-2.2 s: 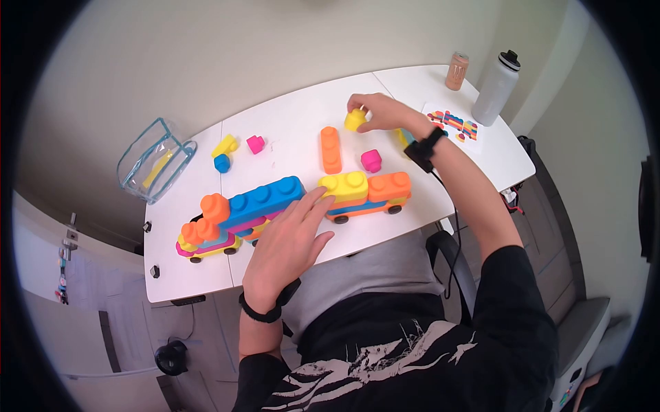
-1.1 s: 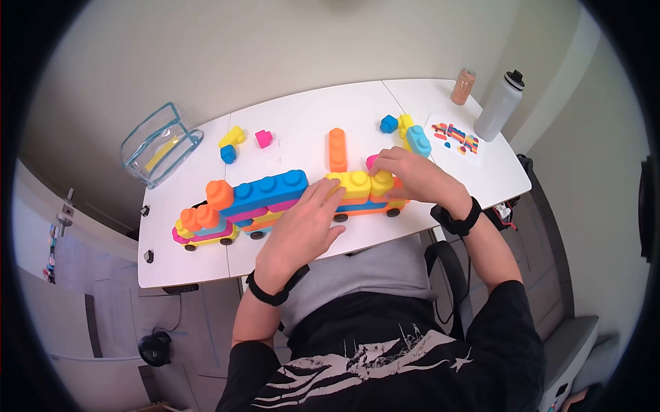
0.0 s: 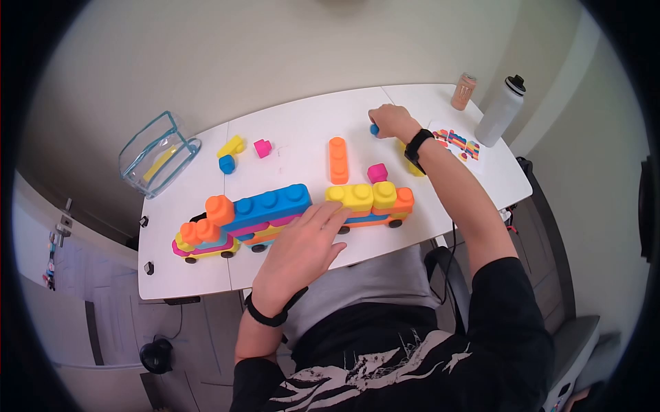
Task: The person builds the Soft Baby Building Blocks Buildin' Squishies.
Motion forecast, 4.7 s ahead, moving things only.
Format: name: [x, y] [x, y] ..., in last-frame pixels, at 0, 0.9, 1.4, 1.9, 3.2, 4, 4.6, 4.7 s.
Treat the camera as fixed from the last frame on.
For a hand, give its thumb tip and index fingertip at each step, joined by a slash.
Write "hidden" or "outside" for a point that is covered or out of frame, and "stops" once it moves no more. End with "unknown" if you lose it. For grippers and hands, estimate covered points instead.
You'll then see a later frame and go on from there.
small blue block: [375, 129] [414, 190] [409, 198] stops
light blue two-stud block: [422, 152] [422, 152] [422, 152] [422, 149] [395, 165] stops
long yellow block: [410, 163] [410, 163] [410, 163] [410, 163] [418, 143] [381, 187] [375, 187] [375, 187]
left hand: [341, 244]/[347, 209] [343, 236]/[348, 200] [344, 235]/[345, 203] [342, 238]/[344, 206] [339, 238]/[342, 204] [339, 220]/[337, 176] stops
right hand: [380, 127]/[379, 119] [415, 194]/[407, 173] [411, 204]/[400, 183] [422, 160]/[422, 146] [427, 155]/[429, 142] [415, 183]/[404, 166] [418, 155]/[407, 140] [412, 157]/[404, 145]

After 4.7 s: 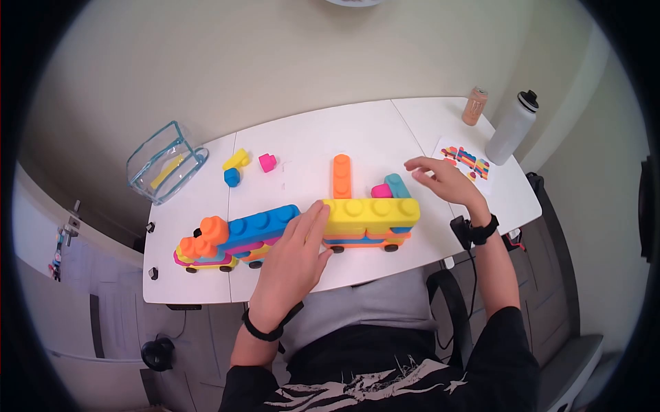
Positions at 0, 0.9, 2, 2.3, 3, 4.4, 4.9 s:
small yellow block: [377, 230] hidden hidden hidden hidden [416, 201] [413, 204]
small blue block: [400, 230] hidden hidden hidden hidden [436, 201] [432, 202]
light blue two-stud block: [397, 186] [388, 184] [370, 207] [370, 207] [370, 207] [420, 174] [414, 174]
long yellow block: [370, 213] [370, 213] [370, 213] [370, 213] [370, 213] [399, 193] [394, 194]
small pink block: [382, 192] [382, 192] [382, 192] [379, 193] [414, 197] [453, 169] [448, 171]
block train car with orange base: [368, 232] [361, 220] [364, 220] [365, 220] [365, 224] [401, 206] [398, 206]
block train car with long blue top: [253, 233] [253, 233] [253, 233] [253, 233] [253, 233] [253, 233] [281, 231]
right hand: [413, 179]/[406, 165] [414, 198]/[402, 170] [397, 172]/[387, 152] [387, 202]/[374, 183] [418, 210]/[411, 178] [453, 177]/[447, 151] [440, 186]/[440, 156]

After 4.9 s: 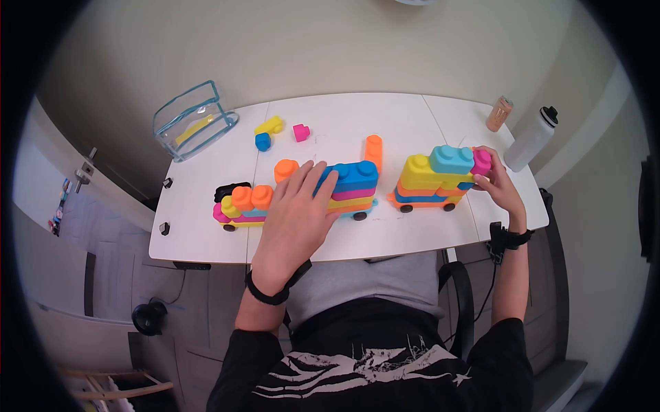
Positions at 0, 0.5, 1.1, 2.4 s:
small yellow block: [450, 184] [447, 186] [465, 184] hidden
small blue block: [465, 185] [463, 186] [480, 183] hidden
light blue two-stud block: [452, 160] [452, 160] [469, 160] [505, 161]
long yellow block: [433, 174] [433, 175] [451, 176] [488, 174]
small pink block: [481, 162] [480, 163] [495, 161] [519, 162]
block train car with orange base: [433, 186] [429, 187] [448, 186] [485, 183]
block train car with long blue top: [335, 188] [344, 188] [370, 185] [421, 185]
block train engine with yellow base: [243, 207] [243, 207] [273, 205] [345, 198]
left hand: [334, 208]/[334, 171] [345, 215]/[344, 179] [351, 229]/[356, 192] [335, 221]/[333, 188]
right hand: [473, 173]/[474, 148] [472, 173]/[473, 147] [489, 171]/[489, 146] [514, 172]/[520, 150]

